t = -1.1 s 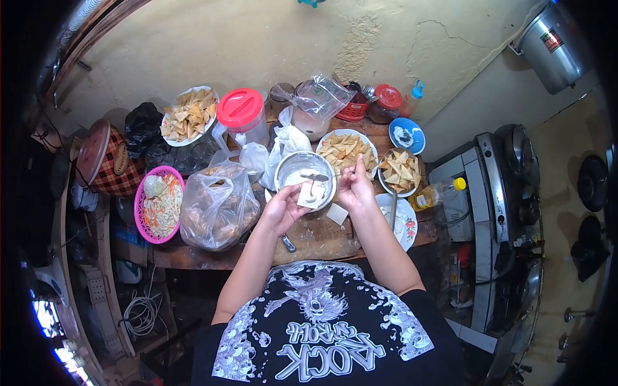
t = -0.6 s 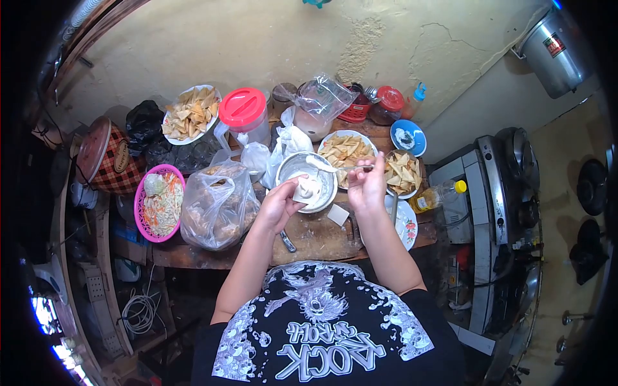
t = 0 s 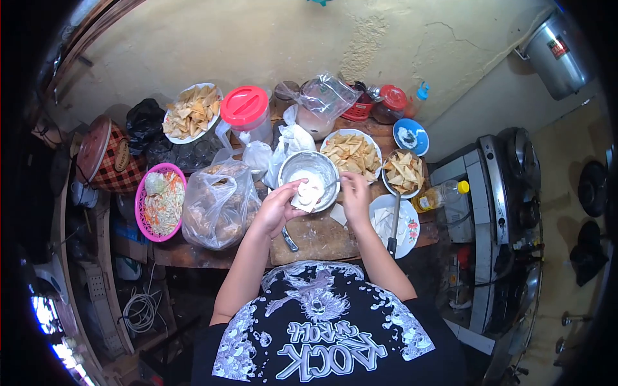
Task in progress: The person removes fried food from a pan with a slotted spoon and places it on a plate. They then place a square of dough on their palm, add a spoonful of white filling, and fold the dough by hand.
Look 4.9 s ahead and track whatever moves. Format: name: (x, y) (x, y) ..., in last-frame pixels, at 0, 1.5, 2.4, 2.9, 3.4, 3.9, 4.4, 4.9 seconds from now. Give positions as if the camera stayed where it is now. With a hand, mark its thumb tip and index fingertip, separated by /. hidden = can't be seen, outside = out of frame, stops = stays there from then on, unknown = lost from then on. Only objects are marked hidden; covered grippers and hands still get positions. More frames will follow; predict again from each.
square dough wrapper: (307, 197) (332, 197) (326, 196) (335, 207) (332, 205) (332, 205) (330, 207) (349, 233)
left hand: (298, 191)/(307, 181) (322, 213)/(330, 201) (327, 206)/(325, 193) (330, 213)/(328, 204) (328, 211)/(328, 202) (318, 205)/(321, 199) (322, 212)/(324, 198) (343, 232)/(342, 230)
right hand: (342, 182)/(342, 179) (340, 190)/(327, 193) (340, 198)/(334, 192) (342, 211)/(341, 202) (340, 217)/(345, 205) (340, 216)/(345, 202) (336, 217)/(336, 204) (384, 246)/(387, 239)

